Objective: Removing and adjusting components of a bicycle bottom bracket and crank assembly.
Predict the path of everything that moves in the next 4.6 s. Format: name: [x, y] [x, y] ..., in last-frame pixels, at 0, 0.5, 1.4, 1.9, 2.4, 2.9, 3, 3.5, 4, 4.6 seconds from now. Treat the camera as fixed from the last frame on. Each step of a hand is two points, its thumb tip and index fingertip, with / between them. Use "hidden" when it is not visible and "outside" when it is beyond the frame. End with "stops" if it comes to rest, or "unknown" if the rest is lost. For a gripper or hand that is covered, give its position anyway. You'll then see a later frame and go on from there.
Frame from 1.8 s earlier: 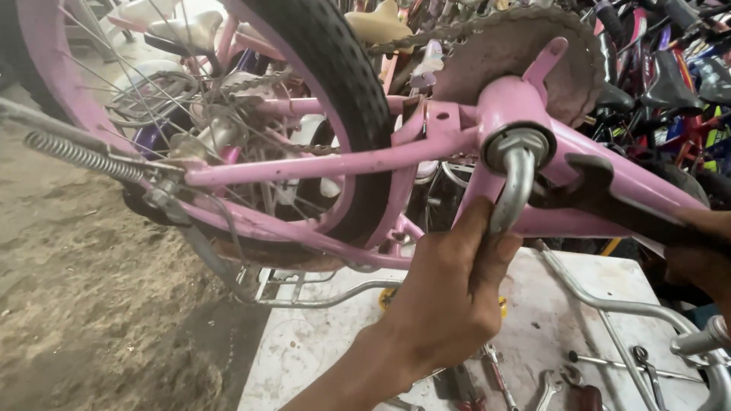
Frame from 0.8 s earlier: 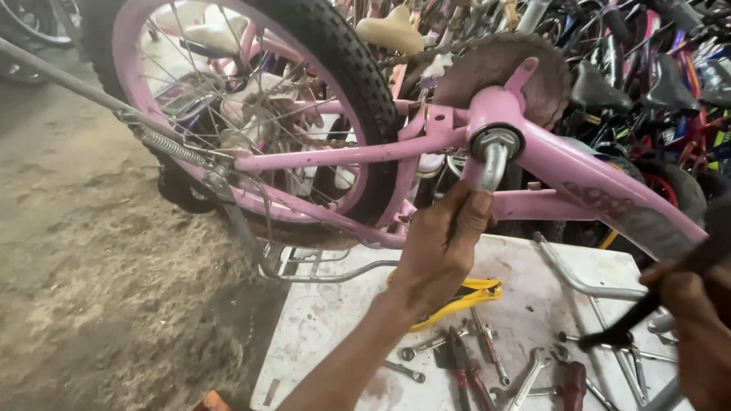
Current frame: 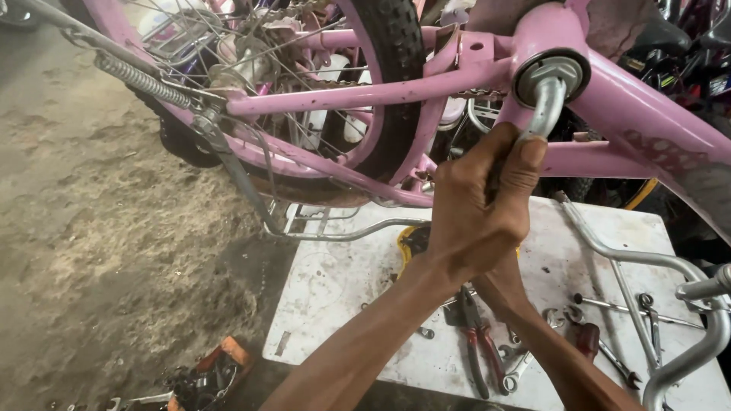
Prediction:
large black open-end wrench: hidden hidden [640, 78] [615, 133] [609, 137] [614, 142] [613, 142] [595, 138] [646, 174] [556, 285]
silver bicycle crank arm: [543, 118] [551, 119] [554, 112] [559, 116] [555, 113] [551, 129] [550, 133] [575, 131] [562, 127] [547, 125]
bottom bracket lock nut: [549, 73] [549, 73] [555, 73] [562, 71] [558, 72] [561, 72] [560, 72] [582, 68] [576, 50] [576, 50]
left hand: [540, 145]/[526, 167] [552, 141]/[535, 168] [552, 139]/[529, 177] [556, 136]/[545, 165] [553, 135]/[545, 162] [600, 155]/[604, 152] [596, 160]/[603, 161] [618, 166]/[600, 174] [619, 188]/[637, 172] [602, 216]/[588, 190]
right hand: [456, 247]/[466, 218] [520, 256]/[514, 232] [708, 91]/[694, 42] [633, 148]/[623, 123] [622, 154]/[616, 156] [614, 152]/[608, 149] [613, 155]/[608, 155] [569, 190]/[569, 179] [641, 195]/[622, 226] [584, 297]/[571, 286]

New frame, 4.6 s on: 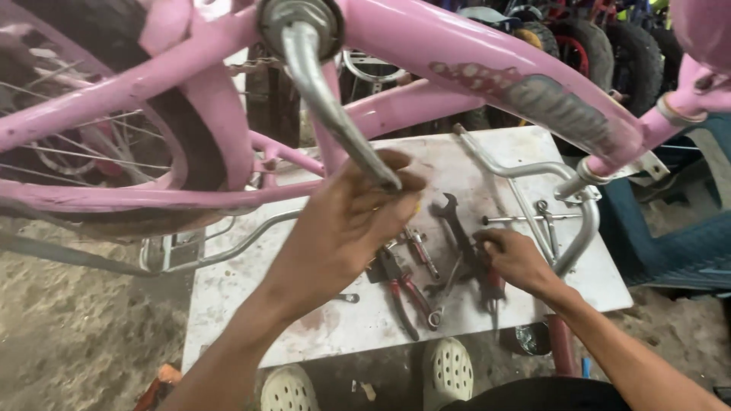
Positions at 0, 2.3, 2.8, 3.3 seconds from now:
red-handled screwdriver: [493, 285] hidden hidden [305, 380]
left hand: [408, 206]/[405, 172] outside outside outside

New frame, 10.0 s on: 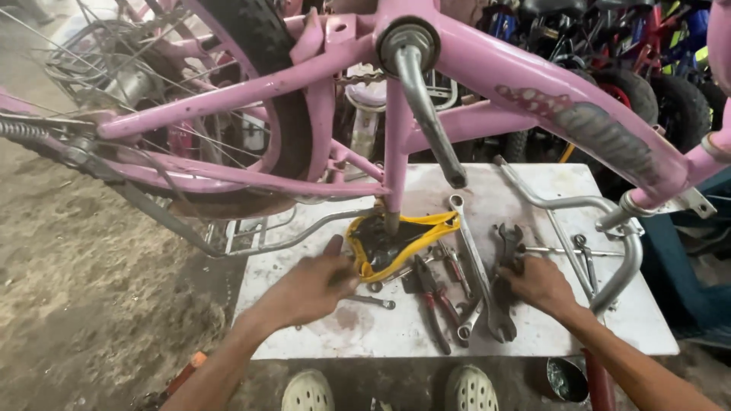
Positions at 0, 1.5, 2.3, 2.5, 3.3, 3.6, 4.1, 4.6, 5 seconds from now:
large black open-end wrench: [503, 285] [640, 208] hidden hidden [260, 8] [219, 29] hidden hidden hidden
red-handled screwdriver: [331, 251] hidden [322, 285] stops
silver bicycle crank arm: [427, 120] [427, 115] [431, 109] [423, 114] [402, 110] [398, 109] [397, 102] [403, 109] [401, 114]
bottom bracket lock nut: [408, 43] [408, 43] [408, 43] [408, 43] [417, 56] [410, 59] [421, 52] [426, 60] [427, 63]
left hand: [351, 282]/[351, 279] [434, 167]/[440, 129] [457, 145]/[452, 136] [436, 137]/[445, 140] [368, 147]/[370, 129] [372, 139]/[370, 132] [370, 129]/[359, 134] [372, 138]/[359, 144] [373, 136]/[363, 140]
right hand: [502, 270]/[521, 284] [646, 205]/[636, 199] [633, 149]/[625, 133] [561, 92]/[556, 58] [513, 52]/[504, 18] [482, 74]/[473, 44] [405, 136]/[399, 137] [482, 105]/[482, 91] [417, 140]/[412, 139]

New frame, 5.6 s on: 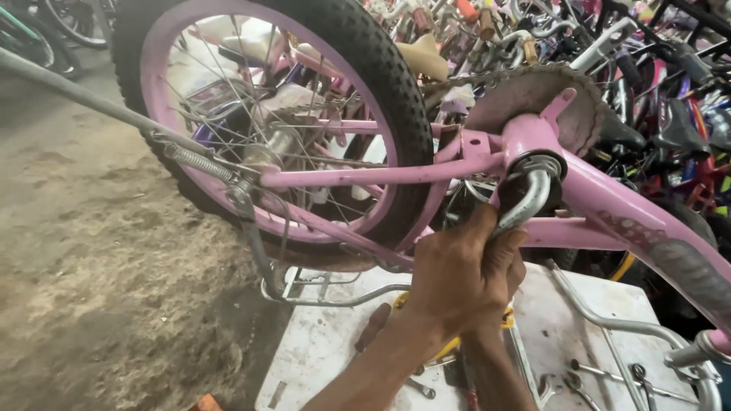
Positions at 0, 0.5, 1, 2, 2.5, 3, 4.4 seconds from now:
large black open-end wrench: [511, 196] [510, 197] [460, 235] [557, 82] [521, 272] [501, 379] [594, 178]
silver bicycle crank arm: [523, 208] [524, 209] [500, 228] [525, 211] [487, 214] [487, 214] [508, 222]
bottom bracket lock nut: [537, 167] [536, 167] [536, 167] [545, 166] [516, 161] [516, 161] [534, 173]
left hand: [522, 231]/[502, 224] [519, 236]/[494, 238] [422, 259]/[411, 238] outside outside outside [459, 273]/[453, 258]
right hand: [498, 237]/[476, 248] [505, 239]/[479, 244] [472, 238]/[460, 231] [492, 241]/[471, 236] [590, 296]/[549, 282] [543, 335]/[502, 320] [598, 197]/[587, 154]

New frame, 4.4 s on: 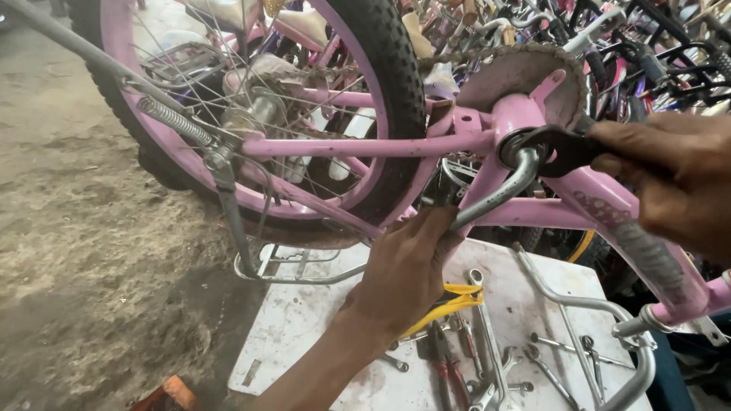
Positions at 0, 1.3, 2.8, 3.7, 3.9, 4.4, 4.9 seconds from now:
large black open-end wrench: [585, 150] [476, 191] [611, 184] [558, 130] [574, 132] [528, 188] [487, 235]
silver bicycle crank arm: [498, 195] [483, 191] [493, 191] [493, 183] [496, 186] [491, 186] [485, 191]
left hand: [460, 235]/[454, 222] [453, 265]/[425, 212] [469, 240]/[464, 193] [446, 221]/[467, 193] [447, 225]/[470, 191] [448, 221]/[459, 194] [447, 223]/[457, 197]
right hand: [587, 167]/[580, 127] [497, 195]/[482, 180] [622, 194]/[618, 179] [605, 115]/[599, 127] [618, 130]/[591, 136] [517, 192]/[502, 201] [508, 214]/[485, 212]

